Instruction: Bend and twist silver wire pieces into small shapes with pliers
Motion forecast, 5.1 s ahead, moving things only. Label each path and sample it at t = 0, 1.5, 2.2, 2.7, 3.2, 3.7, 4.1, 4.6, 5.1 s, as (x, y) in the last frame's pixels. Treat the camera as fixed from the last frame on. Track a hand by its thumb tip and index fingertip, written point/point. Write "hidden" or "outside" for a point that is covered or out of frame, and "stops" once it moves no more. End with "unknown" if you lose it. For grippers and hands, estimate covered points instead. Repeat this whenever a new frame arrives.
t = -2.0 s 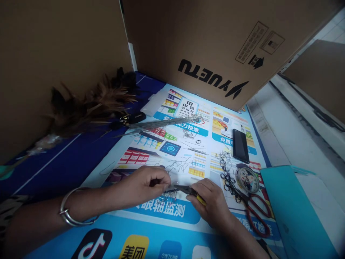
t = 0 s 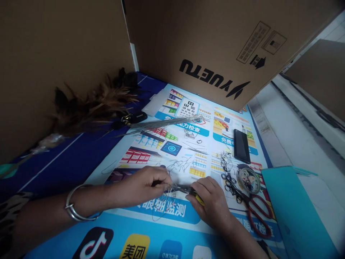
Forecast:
yellow-handled needle-nose pliers: (192, 192) (189, 192) (190, 193) (189, 192) (189, 193) (192, 193) (195, 190) (200, 189) (199, 193)
bent silver wire ornament: (163, 202) (162, 203) (164, 203) (163, 203) (161, 204) (164, 202) (168, 193) (169, 187) (169, 197)
left hand: (167, 184)/(165, 193) (166, 187)/(162, 195) (167, 185)/(166, 193) (168, 184)/(166, 191) (167, 186)/(166, 192) (169, 185)/(166, 191) (169, 181)/(166, 186) (168, 177)/(166, 182) (168, 181)/(168, 187)
right hand: (189, 196)/(191, 189) (192, 198)/(190, 187) (190, 200)/(191, 187) (191, 199)/(192, 187) (189, 200)/(190, 189) (188, 198)/(189, 189) (193, 194)/(193, 186) (196, 194)/(195, 185) (195, 200)/(195, 196)

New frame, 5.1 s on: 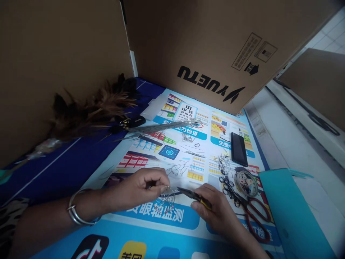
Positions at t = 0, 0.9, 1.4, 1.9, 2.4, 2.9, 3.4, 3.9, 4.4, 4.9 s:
right hand: (193, 204)/(193, 200) (191, 208)/(194, 207) (193, 206)/(195, 206) (192, 205)/(194, 203) (193, 199)/(193, 195) (194, 203)/(194, 199) (193, 201)/(193, 195) (194, 202)/(195, 197) stops

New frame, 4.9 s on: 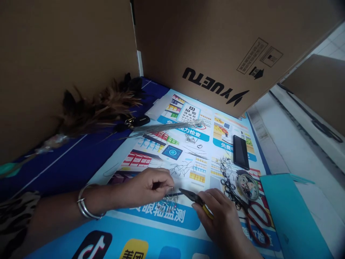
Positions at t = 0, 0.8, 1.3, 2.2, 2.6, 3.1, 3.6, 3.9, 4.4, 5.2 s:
yellow-handled needle-nose pliers: (198, 199) (185, 204) (185, 199) (186, 197) (185, 195) (180, 194) (191, 189) (187, 191) (186, 193) (188, 197)
bent silver wire ornament: (169, 202) (139, 228) (144, 223) (144, 223) (143, 223) (143, 223) (153, 213) stops
left hand: (164, 189)/(169, 194) (144, 208)/(151, 223) (150, 204)/(156, 216) (147, 205)/(154, 218) (148, 205)/(153, 219) (148, 204)/(151, 217) (157, 200)/(161, 207) (162, 197)/(165, 203) (164, 194)/(167, 198) (157, 198)/(162, 205)
right hand: (197, 204)/(197, 200) (186, 210)/(187, 204) (185, 203)/(187, 200) (187, 204)/(189, 199) (185, 201)/(187, 196) (190, 197)/(184, 193) (193, 193)/(194, 186) (194, 195)/(191, 187) (187, 198)/(188, 190) (185, 203)/(189, 204)

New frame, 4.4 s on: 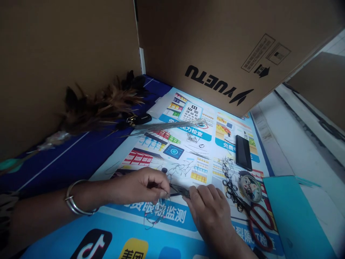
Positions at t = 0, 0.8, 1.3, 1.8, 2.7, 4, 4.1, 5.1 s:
bent silver wire ornament: (155, 212) (154, 214) (163, 201) (164, 198) (166, 188) (165, 190) (165, 190) (156, 204)
left hand: (165, 194)/(168, 198) (158, 198)/(163, 206) (161, 188)/(166, 193) (161, 187)/(164, 191) (167, 182)/(165, 189) (168, 181)/(165, 187) (167, 181)/(165, 187) (160, 189)/(164, 193)
right hand: (188, 198)/(189, 190) (186, 204)/(190, 204) (190, 195)/(191, 193) (189, 194)/(190, 192) (190, 193)/(190, 191) (188, 195)/(189, 191) (188, 195)/(189, 193) (187, 200)/(187, 192)

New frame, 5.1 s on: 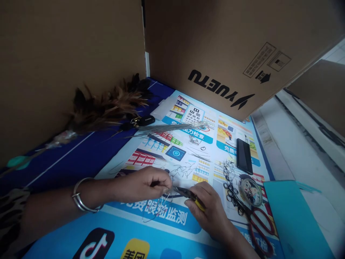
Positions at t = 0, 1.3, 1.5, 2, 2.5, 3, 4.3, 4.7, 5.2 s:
yellow-handled needle-nose pliers: (192, 196) (196, 192) (202, 187) (204, 186) (203, 185) (201, 186) (200, 186) (201, 186) (204, 186)
bent silver wire ornament: (158, 205) (167, 192) (172, 188) (176, 185) (176, 185) (175, 187) (175, 187) (174, 189) (176, 187)
left hand: (162, 190)/(166, 194) (168, 181)/(169, 185) (176, 176)/(177, 179) (186, 174)/(185, 179) (185, 175)/(182, 178) (183, 177)/(180, 180) (178, 179)/(178, 184) stops
right hand: (188, 201)/(188, 194) (193, 198)/(193, 190) (200, 193)/(200, 185) (201, 189)/(201, 182) (198, 188)/(199, 181) (197, 188)/(197, 181) (196, 188)/(196, 181) (197, 190)/(197, 183) (201, 191)/(200, 182)

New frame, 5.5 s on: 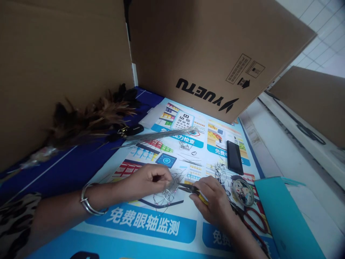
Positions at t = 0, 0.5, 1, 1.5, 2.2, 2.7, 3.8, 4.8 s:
yellow-handled needle-nose pliers: (195, 190) (195, 191) (194, 189) (194, 189) (195, 191) (194, 191) (191, 191) (188, 191)
left hand: (168, 182)/(168, 187) (166, 185)/(166, 190) (171, 186)/(175, 187) (172, 186)/(177, 188) (173, 190)/(177, 193) (173, 189)/(173, 195) (173, 178)/(174, 183) (172, 181)/(169, 187)
right hand: (194, 195)/(193, 186) (191, 194)/(190, 186) (191, 193)/(190, 184) (191, 193)/(190, 185) (191, 194)/(190, 187) (190, 195)/(190, 188) (188, 197)/(190, 186) (185, 196)/(187, 188)

